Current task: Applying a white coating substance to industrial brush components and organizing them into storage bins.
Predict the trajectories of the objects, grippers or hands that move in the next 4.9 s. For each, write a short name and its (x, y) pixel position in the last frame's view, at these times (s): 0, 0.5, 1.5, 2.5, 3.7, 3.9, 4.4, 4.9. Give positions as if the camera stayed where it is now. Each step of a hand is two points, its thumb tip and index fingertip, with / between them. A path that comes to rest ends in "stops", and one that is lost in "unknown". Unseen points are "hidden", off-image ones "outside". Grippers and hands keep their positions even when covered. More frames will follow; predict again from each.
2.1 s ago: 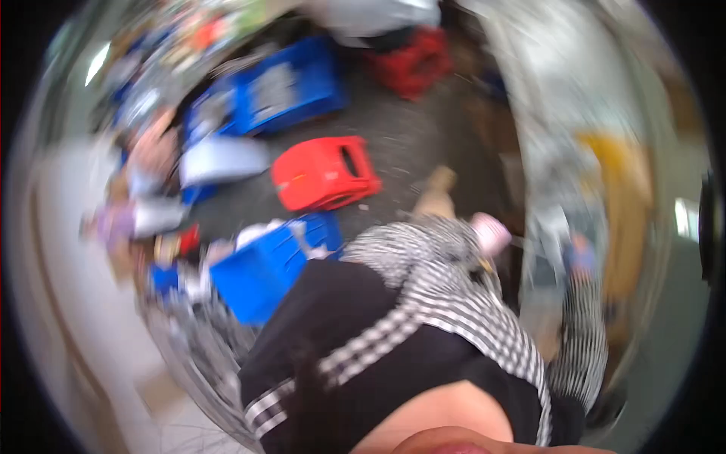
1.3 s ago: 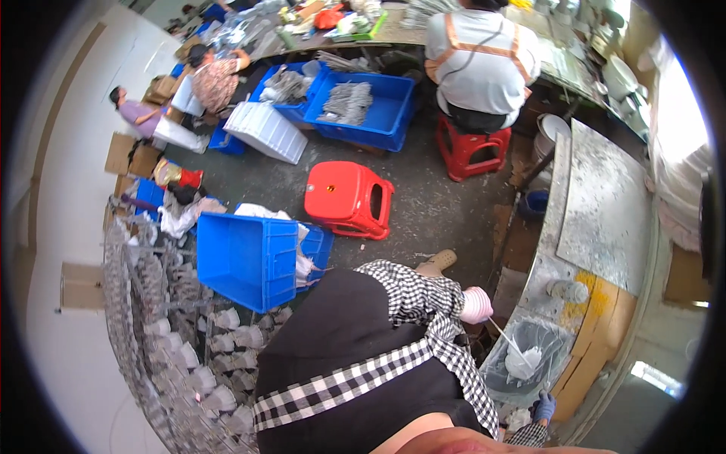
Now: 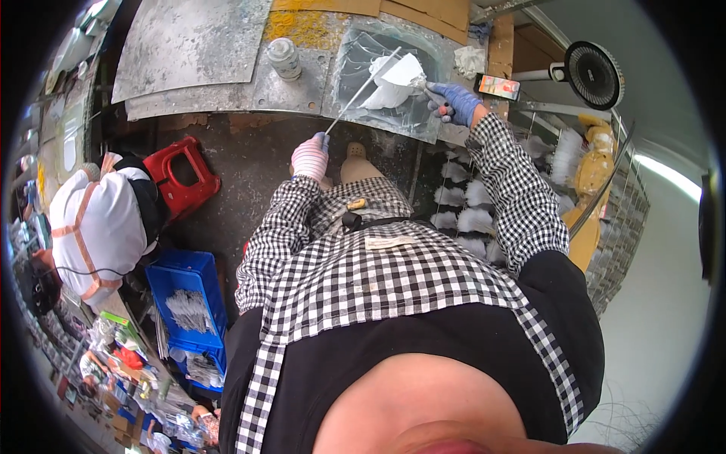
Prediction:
long thin white-coated metal rod: (362, 91) (368, 85) (373, 98) (374, 105) (341, 112) (343, 109) stops
wide-blade putty knife: (413, 77) (445, 130) (433, 122) (439, 129) (403, 61) (410, 61) (395, 77) (401, 81)
left hand: (329, 136)/(324, 135) (324, 131)/(320, 129) (333, 149)/(329, 146) (336, 159)/(332, 157) (334, 179)/(333, 178) (334, 175)/(333, 174) (326, 172)/(325, 171) (327, 170)/(325, 169)
right hand: (431, 85)/(428, 98) (457, 145)/(469, 144) (440, 131)/(447, 135) (448, 142)/(458, 144) (417, 53)/(419, 48) (431, 58)/(434, 51) (414, 80)/(417, 79) (424, 88)/(430, 86)

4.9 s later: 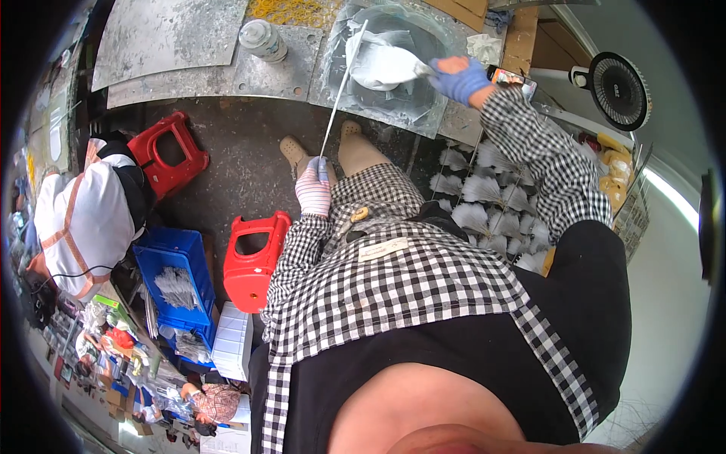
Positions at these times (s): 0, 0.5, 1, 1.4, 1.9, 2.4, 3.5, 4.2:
long thin white-coated metal rod: (340, 91) (350, 92) (353, 92) (360, 95) (364, 93) (362, 91) (329, 94) (338, 93)
wide-blade putty knife: (408, 68) (418, 90) (393, 100) (420, 101) (407, 72) (432, 96) (366, 34) (385, 40)
right hand: (435, 79)/(440, 76) (430, 103)/(439, 100) (407, 115)/(418, 111) (431, 113)/(440, 110) (421, 84)/(431, 77) (443, 112)/(454, 109) (379, 22)/(386, 16) (414, 26)/(416, 22)

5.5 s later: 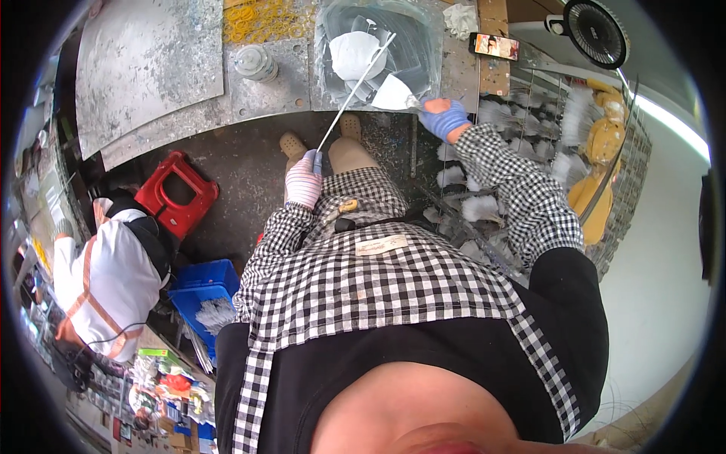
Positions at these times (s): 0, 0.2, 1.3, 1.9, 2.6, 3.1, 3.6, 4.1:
long thin white-coated metal rod: (354, 92) (353, 94) (350, 91) (335, 101) (306, 104) (326, 101) (329, 100) (350, 103)
wide-blade putty knife: (400, 96) (385, 97) (434, 117) (433, 45) (355, 55) (355, 54) (371, 50) (374, 77)
left hand: (318, 154)/(315, 152) (315, 155)/(313, 152) (309, 147)/(305, 144) (315, 175)/(313, 172) (306, 172)/(304, 168) (320, 174)/(317, 169) (316, 169)/(313, 166) (325, 175)/(322, 172)
right hand: (425, 112)/(429, 111) (404, 115)/(408, 116) (444, 133)/(455, 132) (454, 55)/(462, 50) (375, 33)/(379, 31) (381, 48)/(380, 41) (400, 58)/(409, 49) (391, 75)/(386, 92)

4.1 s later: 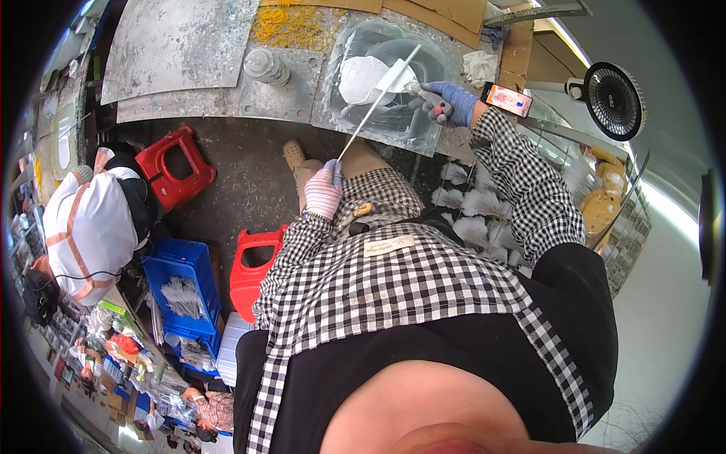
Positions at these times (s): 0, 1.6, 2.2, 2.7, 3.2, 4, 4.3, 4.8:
long thin white-coated metal rod: (378, 102) (336, 90) (326, 102) (325, 115) hidden hidden (225, 337) (187, 324)
wide-blade putty knife: (407, 83) (382, 26) (371, 25) (371, 25) (371, 25) hidden hidden hidden
crumpled white rag: (479, 67) (479, 67) (487, 67) (508, 57) (248, 187) (218, 368) (211, 363) (224, 359)
left hand: (339, 165)/(336, 162) (319, 166)/(317, 164) (274, 119)/(255, 109) (309, 175)/(304, 165) (293, 206)/(270, 181) (220, 370)/(214, 365) (214, 374)/(210, 366) (222, 363)/(229, 366)
right hand: (424, 85)/(416, 100) (386, 2)/outside (498, 64)/(507, 63) (513, 58)/(505, 55) (281, 157)/(268, 132) (208, 360)/(198, 353) (204, 360)/(204, 350) (175, 338)/(178, 331)

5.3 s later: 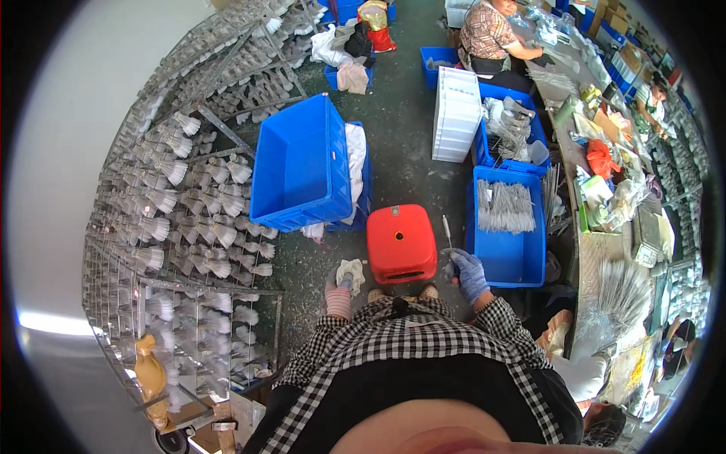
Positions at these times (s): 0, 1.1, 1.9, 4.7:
long thin white-coated metal rod: (449, 238) (409, 234) (398, 230) hidden
crumpled white rag: (351, 275) (319, 271) (323, 269) (500, 358)
left hand: (350, 273)/(344, 265) (317, 271)/(312, 259) (321, 267)/(319, 256) (493, 357)/(498, 343)
right hand: (456, 254)/(446, 254) (399, 256)/(396, 251) (393, 249)/(388, 249) (493, 353)/(508, 347)

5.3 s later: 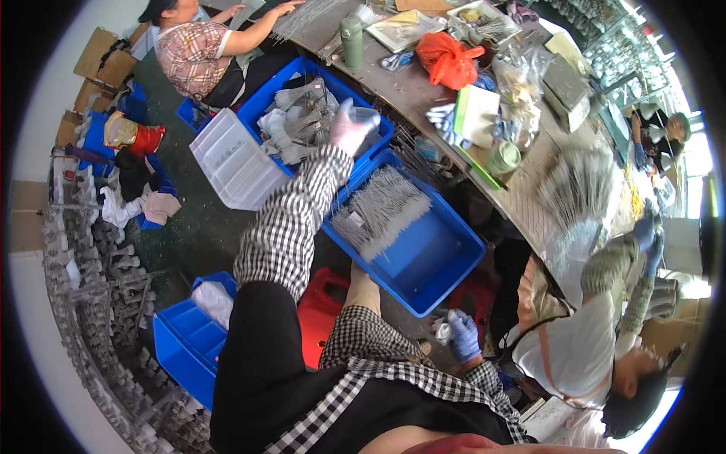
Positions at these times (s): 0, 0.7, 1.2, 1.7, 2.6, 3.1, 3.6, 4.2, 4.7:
crumpled white rag: (442, 331) (430, 262) hidden hidden hidden hidden hidden hidden hidden
green thermos bottle: (353, 50) (335, 63) (378, 258) (358, 349) (275, 339) (207, 340) (182, 345) (95, 366) hidden
green thermos lid: (352, 26) (339, 46) (410, 256) (394, 390) (247, 372) (172, 369) (107, 355) (146, 285) (131, 272)
left hand: (361, 115)/(332, 99) (362, 69)/(345, 56) (396, 260)/(377, 242) (366, 344)/(357, 313) (295, 340)/(265, 329) (209, 334)/(216, 326) (201, 358)/(179, 330) (111, 375)/(83, 346) unknown
right hand: (450, 312)/(436, 314) (427, 244)/(428, 234) (382, 276)/(398, 226) (378, 365)/(342, 340) (273, 363)/(274, 326) (201, 364)/(189, 360) (158, 333)/(132, 328) (185, 290)/(170, 232) (168, 278)/(151, 229)

